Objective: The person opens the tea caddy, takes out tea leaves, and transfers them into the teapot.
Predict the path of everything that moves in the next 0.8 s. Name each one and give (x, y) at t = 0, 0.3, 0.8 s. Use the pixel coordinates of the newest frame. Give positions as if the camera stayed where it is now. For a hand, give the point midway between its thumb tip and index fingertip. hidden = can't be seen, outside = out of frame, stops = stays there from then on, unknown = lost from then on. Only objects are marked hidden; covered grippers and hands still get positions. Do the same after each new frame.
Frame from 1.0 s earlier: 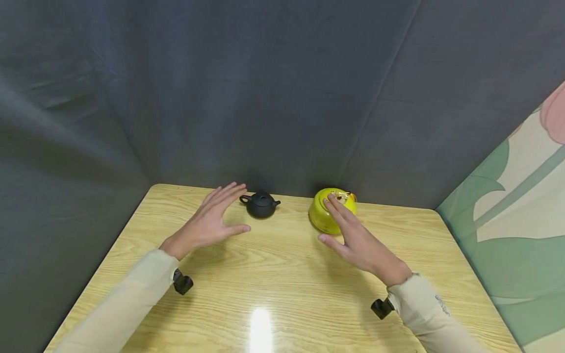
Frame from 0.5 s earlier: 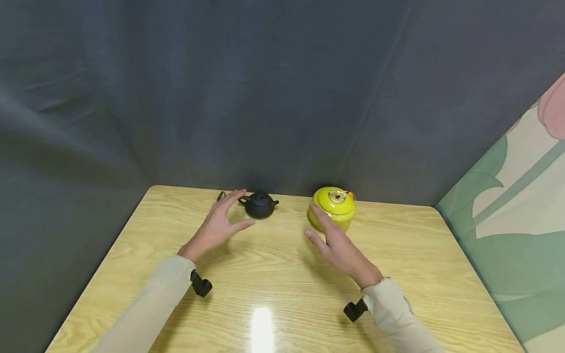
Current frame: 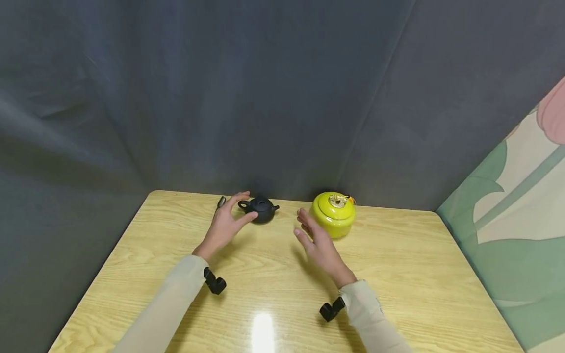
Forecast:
right hand: (304, 219) (298, 218) (289, 214)

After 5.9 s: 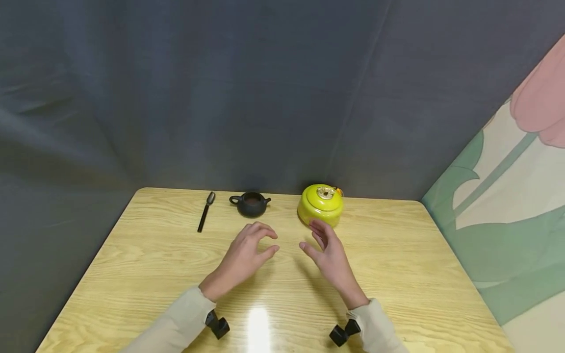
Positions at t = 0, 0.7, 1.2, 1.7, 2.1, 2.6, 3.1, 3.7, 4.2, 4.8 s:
yellow tea caddy lid with tassel: (323, 197) (323, 197) (323, 197) (326, 198) (325, 197) (327, 197) (326, 197) (331, 186) (321, 187) (305, 209)
left hand: (285, 244) (315, 226) (327, 200) (331, 191) (332, 188) (333, 187) (333, 187) (335, 178) (326, 178) (310, 200)
right hand: (313, 231) (341, 222) (339, 215) (338, 211) (337, 208) stops

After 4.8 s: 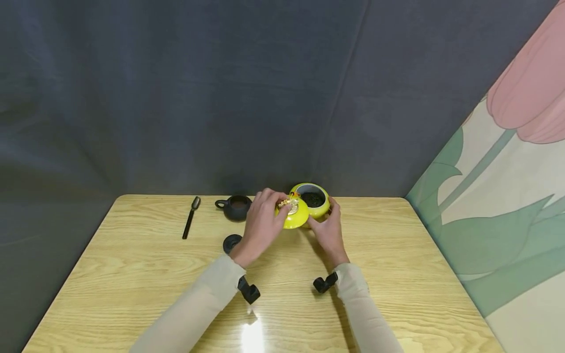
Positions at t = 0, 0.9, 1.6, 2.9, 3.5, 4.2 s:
yellow tea caddy lid with tassel: (292, 211) (295, 255) (301, 266) stops
dark tea scoop: (191, 217) (191, 217) (191, 217) (191, 217) (192, 215) (192, 204)
left hand: (297, 202) (302, 246) (309, 260) (209, 222) (197, 225) (192, 212)

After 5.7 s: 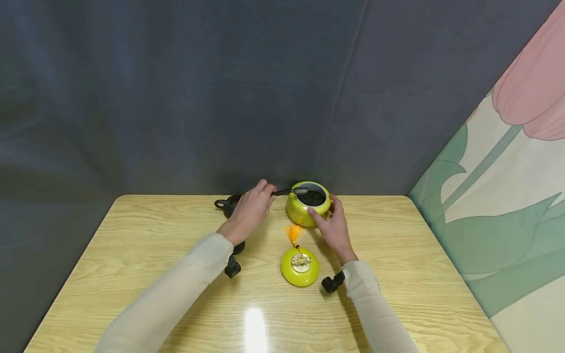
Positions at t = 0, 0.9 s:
dark tea scoop: (283, 192) (301, 193)
left hand: (282, 195) (301, 193)

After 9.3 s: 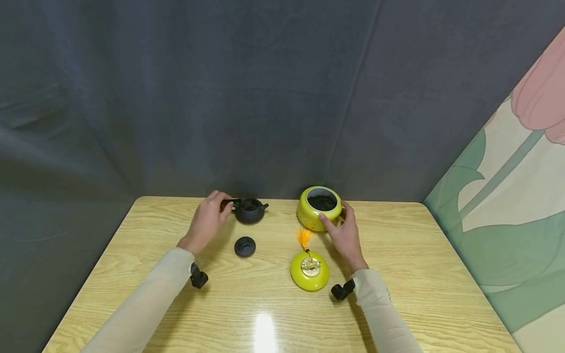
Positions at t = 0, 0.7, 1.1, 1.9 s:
dark tea scoop: (235, 200) (234, 196) (248, 194) (288, 189)
left hand: (239, 203) (234, 196) (245, 193) (285, 188)

